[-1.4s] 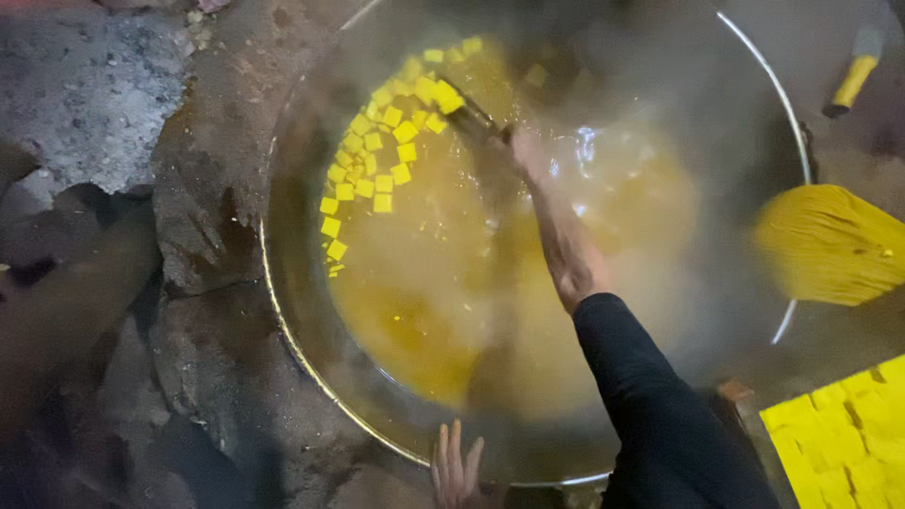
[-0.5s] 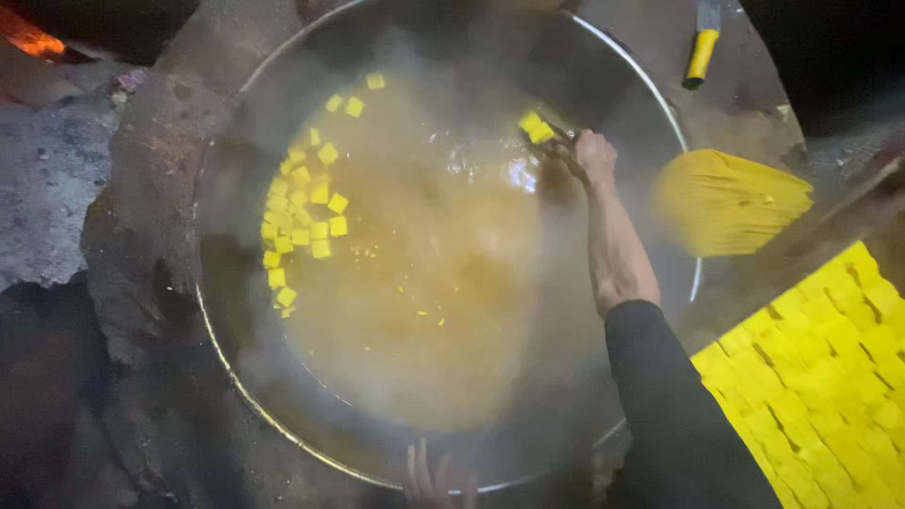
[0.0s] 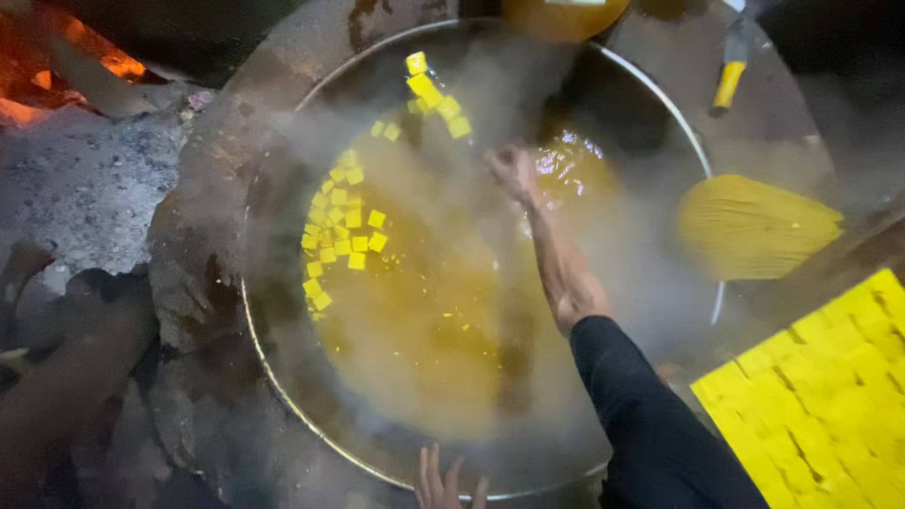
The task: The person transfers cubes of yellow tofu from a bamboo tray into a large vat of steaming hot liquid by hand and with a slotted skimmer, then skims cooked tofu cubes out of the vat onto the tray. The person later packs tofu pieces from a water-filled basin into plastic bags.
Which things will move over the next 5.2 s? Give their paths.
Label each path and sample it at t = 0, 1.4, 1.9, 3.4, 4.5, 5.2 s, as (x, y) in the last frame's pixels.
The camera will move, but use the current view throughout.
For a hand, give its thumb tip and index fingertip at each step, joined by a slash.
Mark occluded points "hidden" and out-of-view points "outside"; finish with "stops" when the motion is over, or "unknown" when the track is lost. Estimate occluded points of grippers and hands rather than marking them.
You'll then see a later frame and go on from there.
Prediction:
long slotted metal skimmer: (450, 113) outside outside (478, 311) (539, 237) outside
scoop of yellow tofu cubes: (436, 96) outside outside hidden hidden hidden
scoop of yellow tofu cubes: hidden hidden hidden hidden (502, 175) outside
left hand: (485, 471)/(458, 445) outside outside (448, 442)/(430, 422) (445, 462)/(425, 447) (596, 456)/(591, 440)
right hand: (477, 147)/(487, 155) outside outside (489, 333)/(512, 330) (594, 294)/(592, 293) outside

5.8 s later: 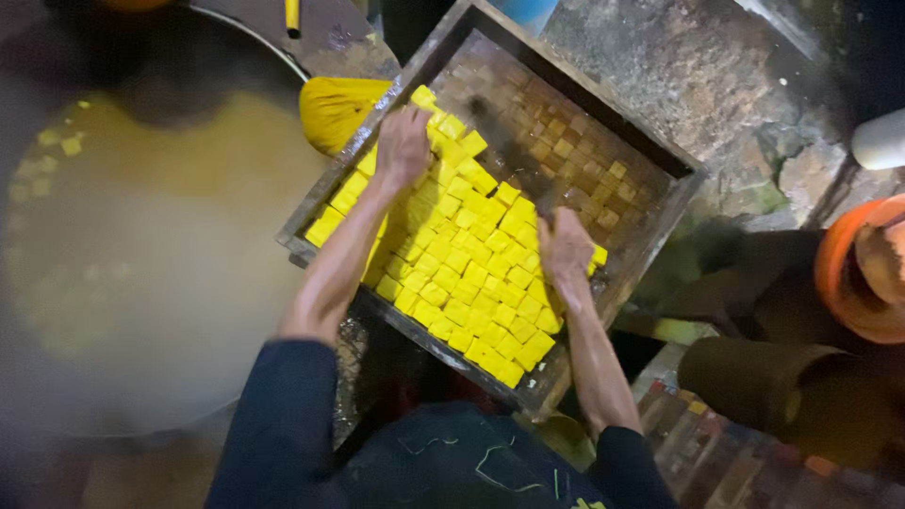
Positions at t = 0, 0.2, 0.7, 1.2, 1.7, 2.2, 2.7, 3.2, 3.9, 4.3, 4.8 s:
long slotted metal skimmer: (509, 156) (522, 137) (207, 217) (167, 274) (72, 287) (193, 287) (132, 292) (19, 226) (483, 179) (556, 179) (610, 202)
scoop of yellow tofu cubes: hidden hidden hidden hidden (79, 284) (218, 287) (151, 289) (30, 215) (476, 169) (521, 182) (521, 182)
left hand: (427, 127)/(435, 105) (455, 127)/(465, 98) (180, 375)/(161, 367) (203, 373)/(177, 370) (223, 379)/(205, 378) (224, 377)/(203, 375) (223, 379)/(200, 378) (226, 383)/(202, 380) (240, 330)/(221, 316) (369, 237)/(360, 218) (502, 159)/(509, 128)
right hand: (538, 219)/(551, 213) (549, 207)/(555, 200) (290, 262)/(299, 254) (192, 267)/(209, 260) (114, 286)/(139, 282) (212, 292)/(241, 280) (146, 307)/(167, 308) (72, 256)/(93, 261) (526, 247)/(543, 240) (590, 237)/(606, 231) (629, 276)/(646, 272)

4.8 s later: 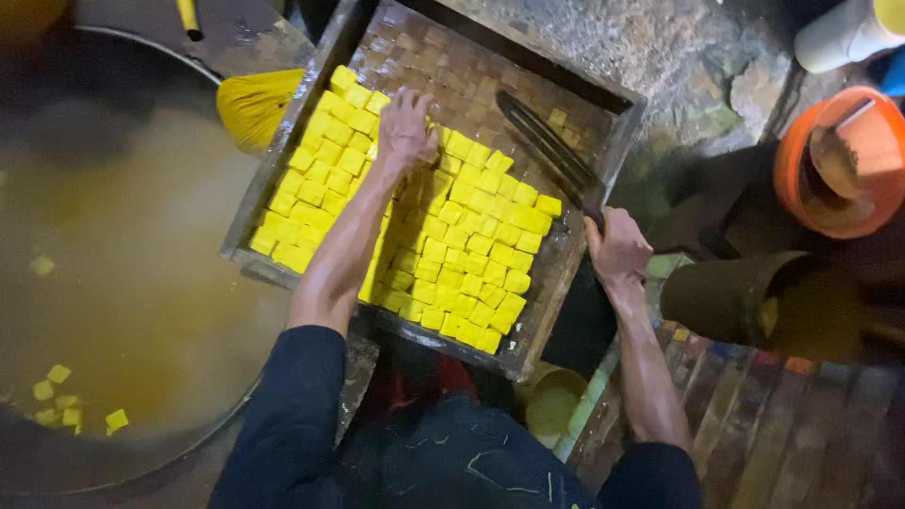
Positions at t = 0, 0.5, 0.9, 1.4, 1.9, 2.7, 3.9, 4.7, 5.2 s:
long slotted metal skimmer: (552, 148) (552, 154) (204, 243) (149, 398) outside (543, 178) (319, 155) (4, 268) outside
scoop of yellow tofu cubes: hidden hidden hidden hidden outside (520, 154) hidden hidden hidden
left hand: (432, 125)/(431, 90) (440, 147)/(433, 131) (57, 429)/(12, 443) (183, 426)/(153, 429) (198, 434)/(168, 436) (199, 339)/(177, 329) (157, 369)/(138, 361) (201, 417)/(184, 420) (205, 421)/(184, 424)
right hand: (584, 220)/(599, 213) (583, 229)/(596, 222) (300, 289)/(304, 275) (156, 404)/(168, 394) (24, 395)/(34, 386) (598, 229)/(612, 225) (405, 221)/(404, 214) (20, 263)/(36, 253) (9, 297)/(37, 294)

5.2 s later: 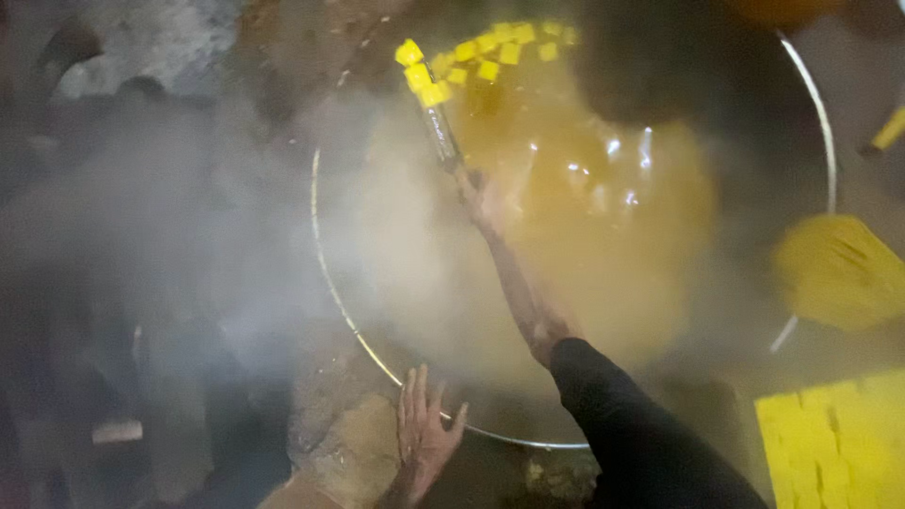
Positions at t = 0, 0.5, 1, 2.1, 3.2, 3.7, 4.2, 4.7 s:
long slotted metal skimmer: (436, 120) (559, 126) (577, 64) outside outside (746, 313) (628, 135) (632, 52)
scoop of yellow tofu cubes: (420, 75) (557, 130) (576, 44) outside hidden hidden hidden hidden
left hand: (463, 407)/(439, 381) (458, 417)/(433, 385) (450, 414)/(429, 382) (764, 484)/(779, 472) outside (459, 347)/(442, 322) (478, 397)/(454, 359) (458, 368)/(460, 353)
right hand: (455, 169)/(461, 176) (560, 155)/(577, 163) (572, 108)/(572, 119) outside outside (752, 387)/(737, 382) (632, 147)/(658, 152) (634, 63)/(634, 62)

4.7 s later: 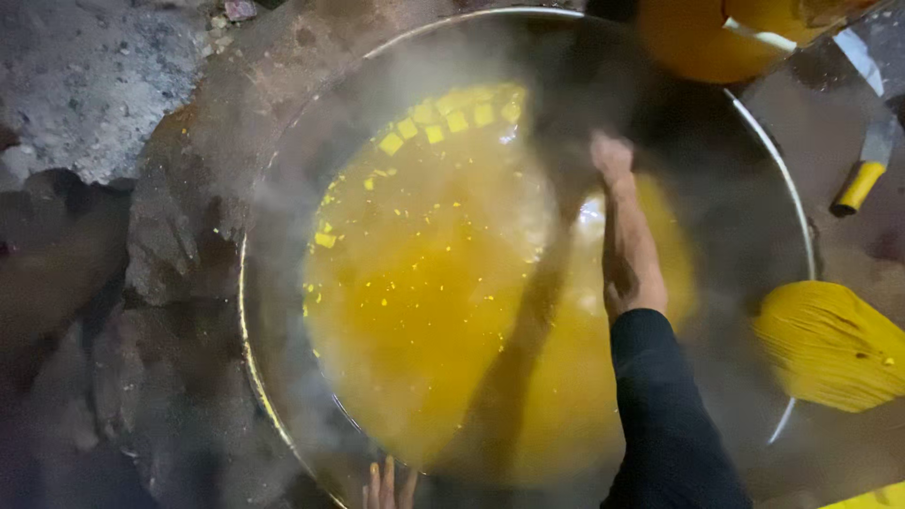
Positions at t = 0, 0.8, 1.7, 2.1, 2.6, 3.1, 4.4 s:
long slotted metal skimmer: (577, 113) (511, 242) outside outside outside (564, 384) (704, 433)
scoop of yellow tofu cubes: hidden (469, 192) outside outside hidden hidden hidden
left hand: (417, 458)/(417, 441) (412, 483)/(396, 460) outside outside outside outside/(391, 476) outside
right hand: (580, 123)/(580, 123) (568, 302)/(566, 305) outside outside outside (617, 482)/(605, 475) outside

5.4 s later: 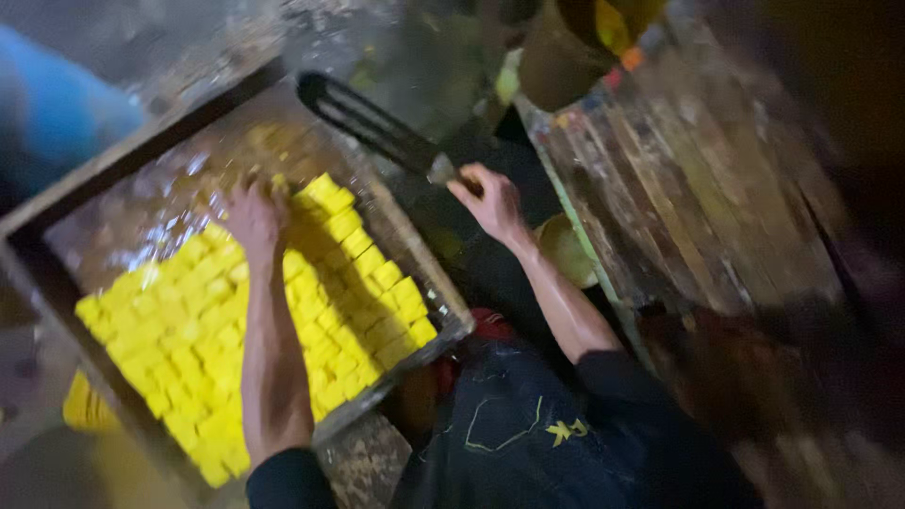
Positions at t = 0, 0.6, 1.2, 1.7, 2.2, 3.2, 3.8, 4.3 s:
long slotted metal skimmer: (379, 127) (607, 204) (540, 171) (368, 161) outside outside outside outside
left hand: (280, 177)/(264, 164) (444, 230)/(440, 216) (251, 173)/(219, 163) (260, 316)/(233, 310) outside outside outside outside
right hand: (452, 186)/(464, 176) (620, 254)/(621, 254) (569, 223)/(574, 218) (439, 205)/(443, 199) outside/(220, 490) outside outside (141, 499)/(156, 480)

